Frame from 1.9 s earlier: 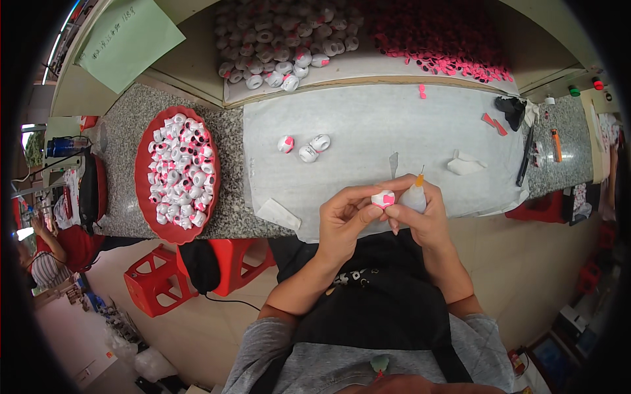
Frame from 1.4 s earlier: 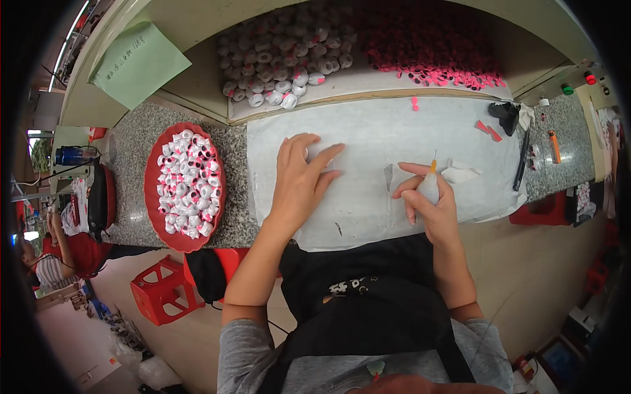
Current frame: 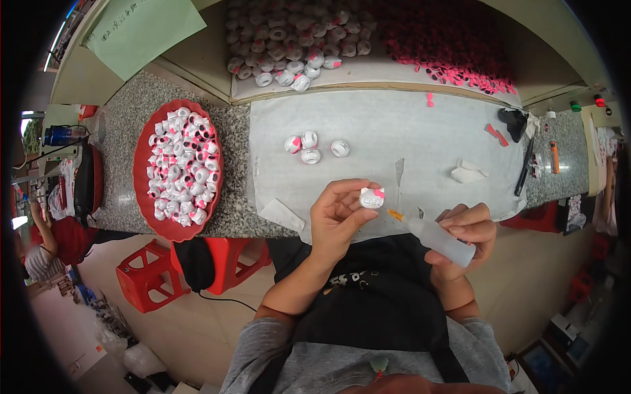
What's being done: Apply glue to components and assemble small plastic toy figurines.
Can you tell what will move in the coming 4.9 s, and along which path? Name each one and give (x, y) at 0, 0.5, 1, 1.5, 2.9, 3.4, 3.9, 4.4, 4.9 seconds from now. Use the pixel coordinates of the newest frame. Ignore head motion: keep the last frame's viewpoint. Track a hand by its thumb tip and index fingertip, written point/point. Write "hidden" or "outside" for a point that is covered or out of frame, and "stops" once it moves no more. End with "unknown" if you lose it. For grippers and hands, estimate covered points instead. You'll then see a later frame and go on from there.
translucent glue bottle with orange nozzle: (440, 239) (438, 244) (439, 245) (435, 248) (456, 170) (428, 197) (415, 208) (418, 210) (420, 209)
white toy head with pink bow: (372, 197) (376, 200) (378, 201) (380, 205) (367, 186) (378, 195) (380, 205) (388, 214) (388, 212)
small pink plastic piece: hidden hidden hidden hidden (411, 174) (381, 203) (380, 212) (387, 222) (389, 219)
left hand: (375, 212)/(364, 183) (378, 215)/(368, 186) (380, 216)/(370, 187) (383, 219)/(378, 193) (368, 201)/(357, 175) (377, 208)/(372, 186) (375, 218)/(376, 195) (382, 224)/(384, 208) (382, 223)/(384, 203)
right hand: (418, 260)/(455, 230) (416, 267)/(452, 236) (417, 264)/(454, 240) (412, 265)/(449, 241) (423, 169)/(427, 164) (395, 204)/(400, 201) (386, 219)/(391, 191) (389, 225)/(387, 204) (389, 225)/(391, 204)

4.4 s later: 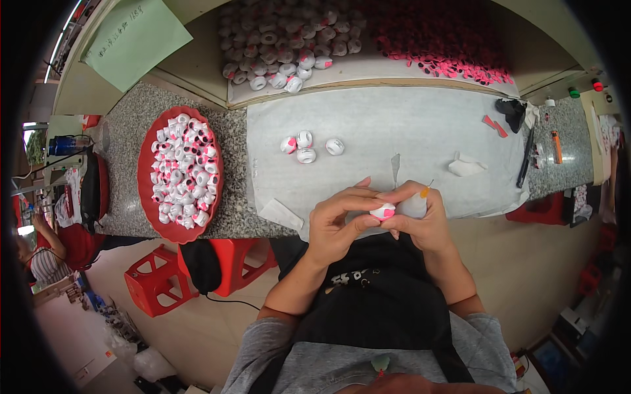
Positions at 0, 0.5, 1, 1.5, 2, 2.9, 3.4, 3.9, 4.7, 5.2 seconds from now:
translucent glue bottle with orange nozzle: (413, 205) (415, 204) (413, 204) (411, 203) (435, 187) (460, 190) (435, 233) (432, 237) stops
white toy head with pink bow: (383, 210) (383, 208) (382, 205) (378, 207) (333, 141) stops
white toy head with pink bow: hidden hidden hidden hidden hidden (369, 175) (370, 194) (373, 196) stops
left hand: (377, 220)/(378, 203) (377, 219)/(379, 199) (376, 217)/(376, 195) (376, 218)/(372, 199) (333, 147)/(339, 132) (367, 187)/(369, 173) (371, 207)/(365, 174) (375, 211)/(370, 177) (375, 211)/(370, 178) (378, 212)/(378, 185)
right hand: (384, 221)/(382, 200) (385, 221)/(386, 200) (387, 216)/(382, 194) (386, 216)/(381, 196) (413, 193)/(408, 167) (454, 202)/(463, 177) (414, 250)/(450, 223) (407, 255)/(444, 228) unknown

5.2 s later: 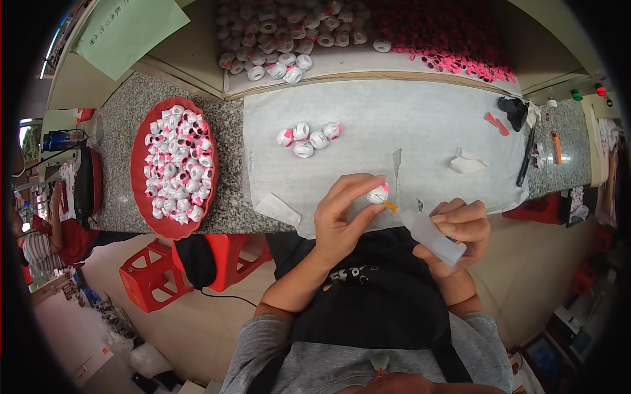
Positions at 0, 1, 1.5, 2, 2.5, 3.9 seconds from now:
translucent glue bottle with orange nozzle: (433, 236) (425, 59) (420, 67) (440, 180) (424, 189) (415, 202)
white toy head with pink bow: (378, 193) (347, 174) (354, 174) (362, 173) (374, 182) (386, 207)
small pink plastic piece: hidden hidden hidden (406, 175) (381, 196) (387, 214)
left hand: (379, 208)/(379, 180) (353, 190)/(340, 164) (361, 189)/(348, 162) (367, 189)/(356, 160) (372, 195)/(371, 174) (380, 217)/(383, 199)
right hand: (406, 255)/(443, 229) (432, 64)/(424, 48) (423, 70)/(415, 55) (409, 182)/(416, 175) (392, 198)/(399, 193) (386, 219)/(387, 198)

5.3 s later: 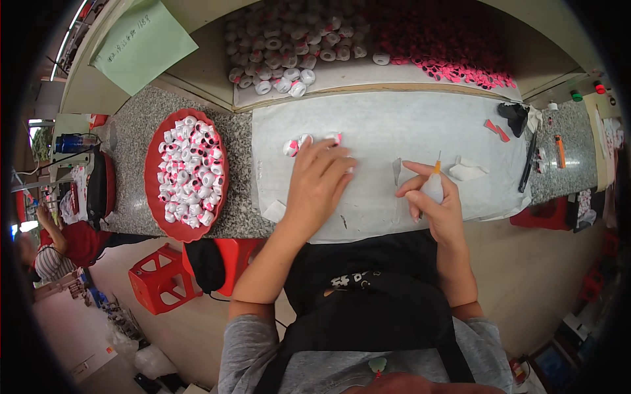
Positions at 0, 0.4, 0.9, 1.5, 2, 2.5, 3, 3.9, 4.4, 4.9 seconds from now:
translucent glue bottle with orange nozzle: (432, 189) (443, 193) (462, 202) (434, 250) (434, 252) (431, 254) (429, 254) (415, 64) (441, 163) (424, 208)
white toy head with pink bow: (382, 58) (376, 105) (363, 184) (376, 206) (374, 207) (378, 209) (381, 211) (343, 191) (354, 189) (372, 199)
small pink plastic piece: hidden hidden hidden hidden hidden hidden hidden hidden (407, 156) (382, 214)
left hand: (349, 175)/(354, 161) (373, 64)/(384, 58) (363, 198)/(355, 174) (378, 220)/(369, 193) (377, 221)/(368, 194) (380, 222)/(373, 197) (384, 226)/(380, 201) (349, 205)/(336, 178) (360, 204)/(347, 177) (372, 212)/(366, 190)
right hand: (411, 194)/(406, 166) (440, 199)/(445, 180) (450, 213)/(466, 188) (405, 271)/(446, 241) (408, 273)/(447, 244) (406, 274)/(447, 248) (404, 274)/(443, 248) (413, 66)/(419, 57) (411, 163)/(415, 156) (393, 216)/(398, 209)

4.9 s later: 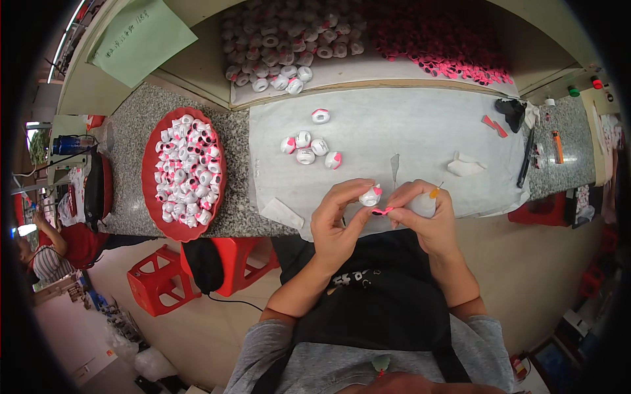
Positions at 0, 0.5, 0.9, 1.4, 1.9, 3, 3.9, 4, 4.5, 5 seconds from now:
translucent glue bottle with orange nozzle: (424, 204) (418, 204) (411, 209) (415, 205) (411, 206) (442, 185) (453, 188) (466, 197) (429, 241) (428, 242)
white toy head with pink bow: (371, 196) (373, 201) (379, 210) (383, 208) (379, 207) (329, 142) stops
white toy head with pink bow: hidden hidden hidden hidden hidden hidden (362, 165) (361, 183) (367, 196) (372, 197)
left hand: (372, 209)/(365, 186) (375, 217)/(371, 196) (372, 222)/(371, 200) (376, 220)/(378, 201) unknown
right hand: (392, 213)/(397, 206) (385, 210)/(394, 200) (380, 224)/(381, 200) (384, 222)/(385, 199) (384, 218)/(381, 197) (420, 188)/(419, 162) (448, 201)/(455, 182) (455, 210)/(469, 183) (404, 260)/(442, 231) (400, 262)/(437, 235)

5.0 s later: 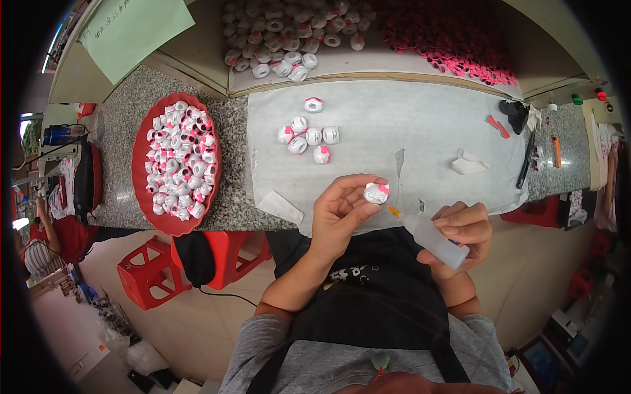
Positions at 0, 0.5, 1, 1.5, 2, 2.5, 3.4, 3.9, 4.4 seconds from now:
translucent glue bottle with orange nozzle: (436, 240) (439, 239) (437, 240) (438, 237) (437, 84) (428, 53) (438, 192) (426, 196) (414, 204)
white toy head with pink bow: (377, 192) (377, 193) (380, 196) (381, 193) (342, 176) (344, 178) (373, 188) (382, 193) (380, 197)
small pink plastic piece: hidden hidden hidden hidden hidden (404, 55) (400, 191) (384, 201) (380, 205)
left hand: (376, 207)/(372, 178) (377, 208)/(372, 178) (382, 212)/(377, 183) (380, 208)/(381, 182) (346, 192)/(335, 163) (347, 193)/(337, 163) (375, 202)/(369, 174) (376, 204)/(380, 186) (375, 211)/(377, 186)
right hand: (407, 260)/(446, 233) (410, 258)/(450, 234) (411, 261)/(447, 234) (414, 256)/(449, 231) (421, 94)/(428, 75) (412, 57)/(421, 58) (407, 195)/(409, 188) (396, 203)/(401, 198) (385, 214)/(391, 188)

